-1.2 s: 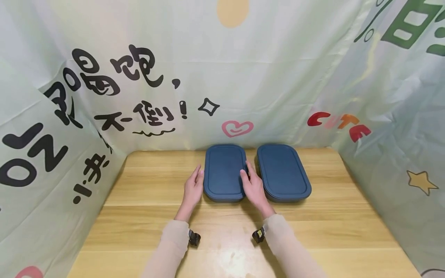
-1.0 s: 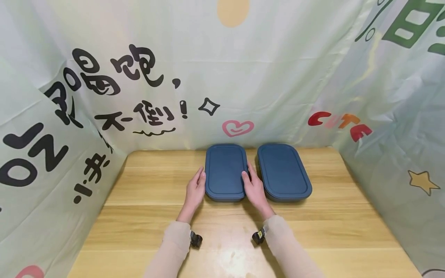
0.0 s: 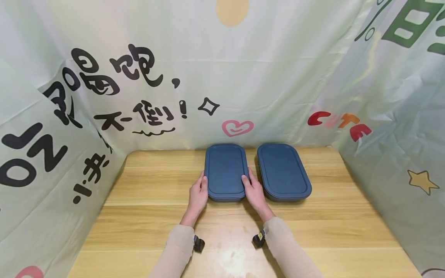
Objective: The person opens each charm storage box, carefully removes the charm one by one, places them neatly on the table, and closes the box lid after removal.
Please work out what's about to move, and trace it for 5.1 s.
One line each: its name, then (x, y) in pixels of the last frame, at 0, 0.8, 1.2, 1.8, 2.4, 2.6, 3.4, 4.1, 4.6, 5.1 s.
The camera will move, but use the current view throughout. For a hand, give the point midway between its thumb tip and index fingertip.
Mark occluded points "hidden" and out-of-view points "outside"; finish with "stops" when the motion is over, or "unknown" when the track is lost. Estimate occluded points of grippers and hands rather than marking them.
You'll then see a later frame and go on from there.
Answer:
blue box lid: (226, 170) (226, 170) (227, 170) (227, 170) (227, 171) (227, 171) (227, 168) (220, 165) (213, 165) (205, 167)
left hand: (207, 174) (208, 174) (208, 174) (208, 174) (208, 174) (208, 174) (209, 172) (203, 173) (199, 176) (194, 176)

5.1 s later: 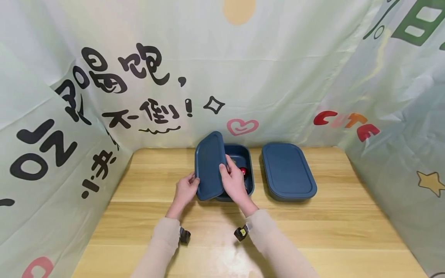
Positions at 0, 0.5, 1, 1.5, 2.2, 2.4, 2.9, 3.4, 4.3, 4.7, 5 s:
blue box lid: (210, 165) (206, 168) (204, 170) (203, 172) (199, 174) (194, 173) (186, 176) (181, 182) (183, 187) stops
left hand: (199, 174) (208, 144) (214, 143) (213, 147) (204, 147) (195, 147) (181, 155) (171, 163) (168, 175) (171, 176) (179, 185)
right hand: (226, 158) (219, 160) (213, 162) (210, 162) (206, 165) (204, 170) (194, 195) (191, 210) (195, 211) (195, 210) (192, 208)

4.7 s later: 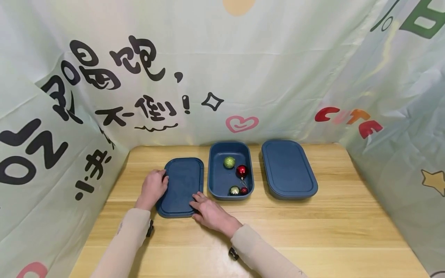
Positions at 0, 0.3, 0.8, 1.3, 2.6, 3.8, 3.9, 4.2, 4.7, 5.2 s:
blue box lid: (181, 186) (183, 186) (181, 185) (173, 181) (149, 173) stops
left hand: (169, 175) (177, 184) (183, 196) (174, 194) (153, 183) (151, 175) (150, 170) (161, 164) (212, 160) (247, 163)
right hand: (194, 210) (191, 208) (189, 209) (181, 204) (155, 194) (158, 185) (159, 181) (179, 169) (229, 157) (261, 158)

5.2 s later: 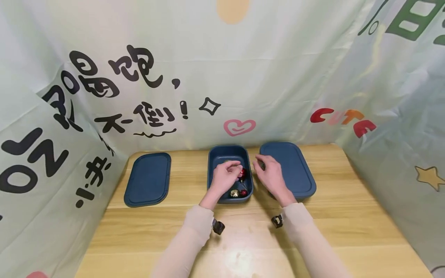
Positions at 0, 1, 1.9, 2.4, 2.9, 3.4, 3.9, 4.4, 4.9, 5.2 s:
left hand: (246, 165) (274, 172) (274, 180) stops
right hand: (259, 160) (308, 162) (314, 171) (313, 172) (314, 172) (314, 172) (314, 173) (315, 172) (315, 171) (317, 169)

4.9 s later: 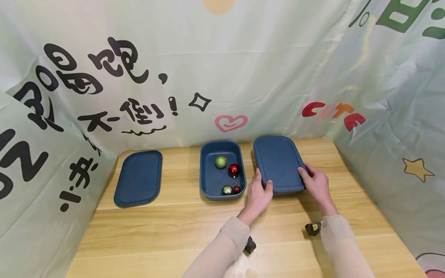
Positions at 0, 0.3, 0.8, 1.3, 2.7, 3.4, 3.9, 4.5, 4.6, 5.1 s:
blue box lid: (279, 164) (280, 162) (279, 156) (263, 153) (219, 156) (203, 160) (198, 165) (196, 171) (196, 171) (195, 175)
left hand: (267, 174) (268, 172) (265, 165) (247, 160) (203, 167) (189, 174) (190, 182) (190, 170) (193, 164) (200, 146)
right hand: (307, 165) (309, 164) (306, 160) (290, 157) (243, 155) (222, 158) (212, 161) (210, 166) (209, 166) (204, 169)

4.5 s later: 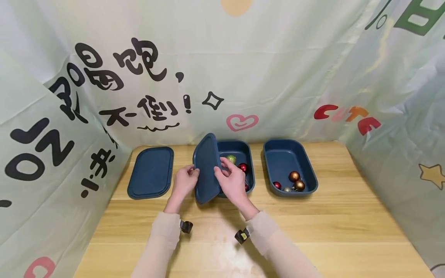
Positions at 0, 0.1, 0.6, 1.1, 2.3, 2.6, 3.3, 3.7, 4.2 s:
blue box lid: (207, 168) (207, 168) (206, 171) (205, 172) (198, 171) (194, 171) (187, 173) (187, 175) (188, 179)
left hand: (200, 167) (204, 161) (211, 144) (211, 146) (201, 147) (194, 148) (182, 153) (177, 157) (172, 164)
right hand: (220, 163) (220, 163) (214, 166) (209, 167) (198, 182) (196, 191) (196, 201) (197, 202) (198, 204)

